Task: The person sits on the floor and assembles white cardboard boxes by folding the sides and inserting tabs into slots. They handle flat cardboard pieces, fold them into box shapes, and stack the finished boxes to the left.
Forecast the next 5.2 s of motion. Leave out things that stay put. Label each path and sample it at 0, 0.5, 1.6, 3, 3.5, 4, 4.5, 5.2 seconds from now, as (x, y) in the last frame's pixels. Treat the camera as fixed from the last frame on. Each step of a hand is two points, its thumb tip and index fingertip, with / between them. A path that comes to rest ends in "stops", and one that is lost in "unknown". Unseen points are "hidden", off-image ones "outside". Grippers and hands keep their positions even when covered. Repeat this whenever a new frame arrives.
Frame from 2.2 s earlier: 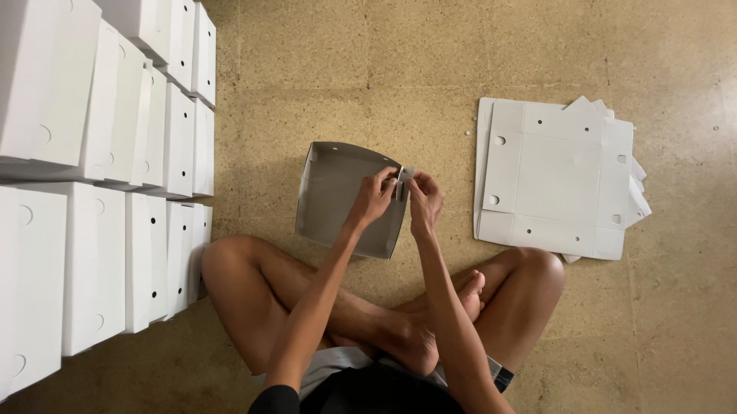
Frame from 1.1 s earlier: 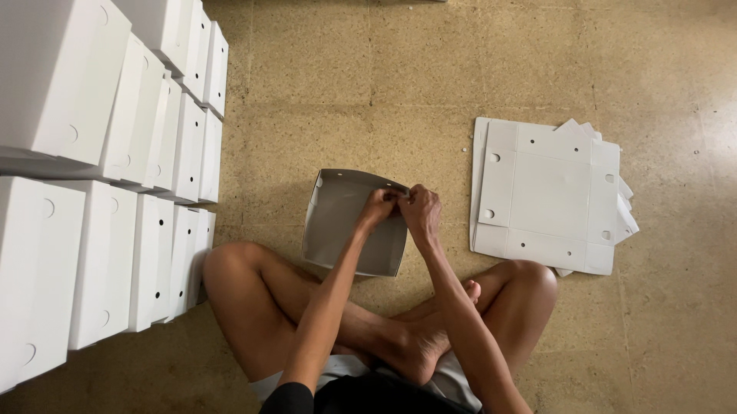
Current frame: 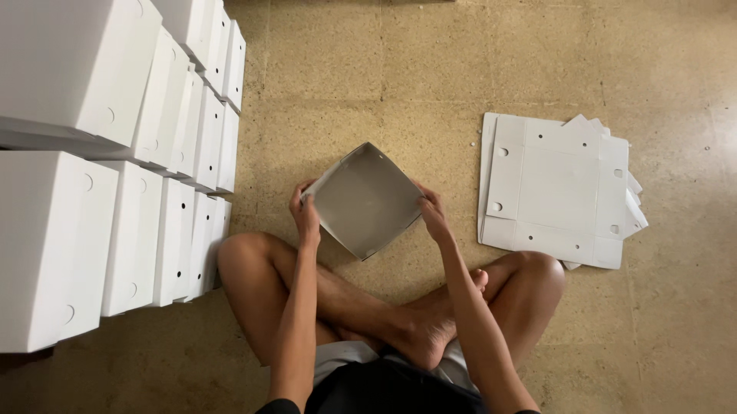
open white cardboard box with grey inside: (364, 200) (370, 208) (360, 204) (367, 151) stops
bunch of small white flat lid sheets: hidden hidden hidden (632, 215) (615, 220) (633, 227) (635, 244) (709, 213)
left hand: (311, 196)/(317, 181) (320, 194)/(326, 188) (310, 178)/(311, 179) (492, 209)/(466, 192) (480, 201)/(470, 186) (477, 202)/(468, 186) (474, 203)/(465, 185) (526, 201)/(508, 176)
right hand: (415, 198)/(407, 177) (419, 216)/(415, 193) (457, 208)/(467, 194) (582, 238)/(618, 245) (613, 226)/(635, 233) (656, 232)/(665, 226) (655, 253)/(662, 254) outside

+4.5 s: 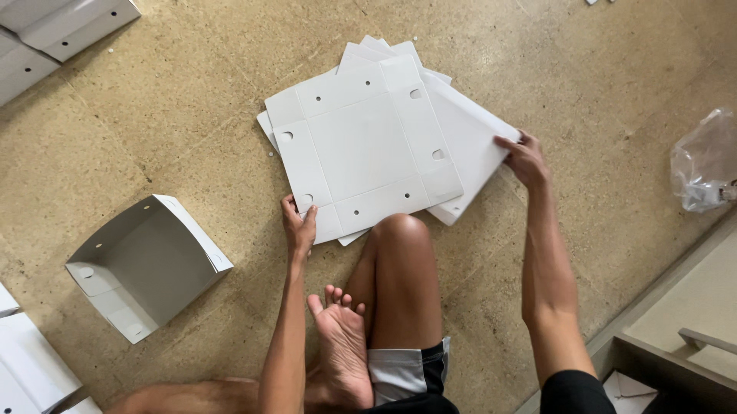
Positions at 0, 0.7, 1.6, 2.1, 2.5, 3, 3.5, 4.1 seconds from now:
bunch of small white flat lid sheets: (470, 144) (490, 89) (381, 145) (387, 144) (388, 145) (387, 142) (389, 141) (366, 105)
left hand: (316, 207)/(297, 195) (339, 189)/(304, 179) (407, 205)/(403, 178) (405, 196)/(406, 178) (410, 189)/(406, 183) (423, 196)/(421, 174) (418, 183)/(423, 171) (383, 111)/(377, 119)
right hand: (492, 138)/(501, 131) (571, 105)/(587, 96) (448, 184)/(443, 173) (458, 179)/(445, 167) (450, 179)/(467, 160) (432, 188)/(443, 170) (425, 186)/(442, 166) (422, 185)/(446, 173)

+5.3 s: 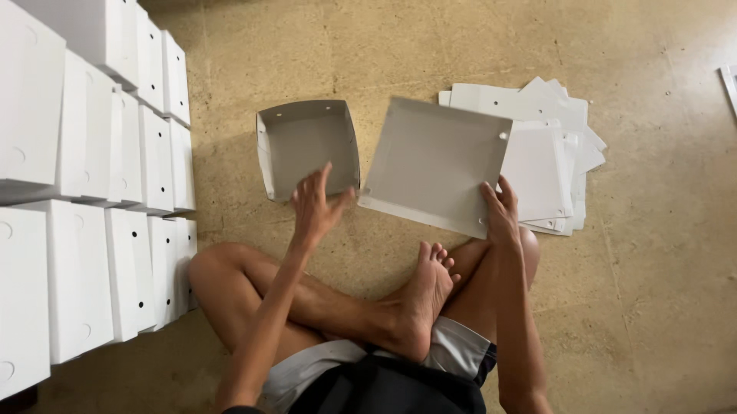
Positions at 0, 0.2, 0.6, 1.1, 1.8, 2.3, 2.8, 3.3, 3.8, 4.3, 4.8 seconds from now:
open white cardboard box with grey inside: (307, 149) (307, 149) (318, 97) (347, 122) stops
cardboard lid sheet with grey face: (435, 167) (431, 182) (404, 189) (375, 198) (369, 207) (370, 214) (370, 216) (369, 216) (374, 215) (366, 214) (368, 210)
left hand: (353, 189)/(328, 166) (330, 196)/(336, 177) (328, 140)/(336, 140) (342, 112)/(357, 86) (324, 216)/(316, 197) (325, 223)/(319, 186) (327, 210)/(313, 182) (326, 208)/(317, 185) (331, 206)/(327, 183) (350, 227)/(332, 201) (347, 263)/(339, 253)
right hand: (484, 181)/(495, 174) (479, 197)/(483, 188) (445, 208)/(464, 198) (419, 208)/(423, 210) (413, 216)/(419, 189) (417, 178)/(422, 193) (415, 179)/(420, 182) (411, 207)/(421, 176) (419, 209)/(421, 183) (416, 211)/(427, 183) (406, 258)/(408, 253)

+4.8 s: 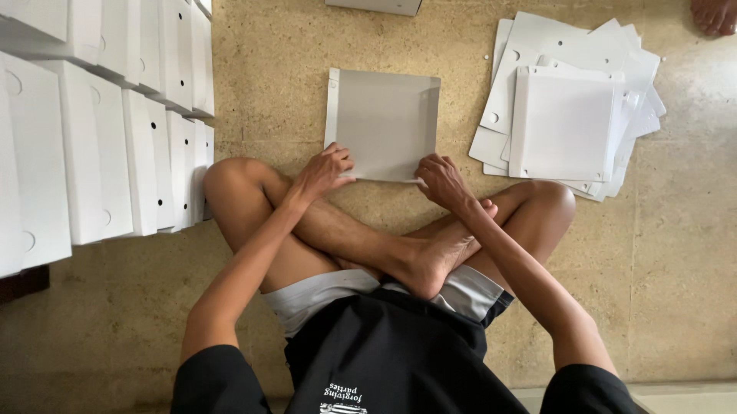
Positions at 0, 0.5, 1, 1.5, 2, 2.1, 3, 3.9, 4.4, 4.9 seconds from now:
left hand: (354, 183)/(346, 172) (330, 178)/(337, 176) (327, 179)/(344, 173) (318, 179)/(333, 173) (317, 180)/(331, 173) (316, 176)/(330, 171) (327, 176)/(330, 164) (347, 183)/(348, 148) (412, 172)/(426, 164) (411, 173)/(418, 163)
right hand: (416, 183)/(419, 177) (430, 181)/(421, 172) (424, 184)/(420, 181) (433, 186)/(424, 180) (428, 185)/(418, 180) (426, 181)/(416, 176) (424, 170)/(420, 160) (418, 176)/(416, 161) (432, 171)/(428, 157) (416, 169)/(418, 167)

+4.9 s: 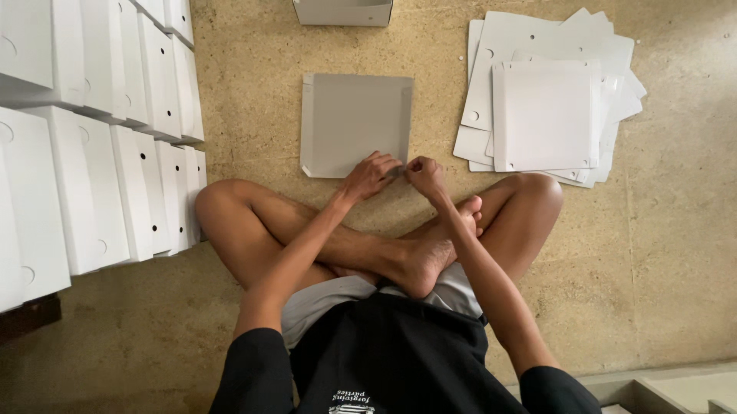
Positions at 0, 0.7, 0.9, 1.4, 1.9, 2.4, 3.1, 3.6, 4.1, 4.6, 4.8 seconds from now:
right hand: (404, 172)/(406, 170) (407, 159)/(419, 152) (402, 159)/(417, 151) (399, 162)/(413, 152) (397, 168)/(410, 157) (396, 173)/(402, 163) (395, 167)/(407, 157) (395, 169)/(407, 158) stops

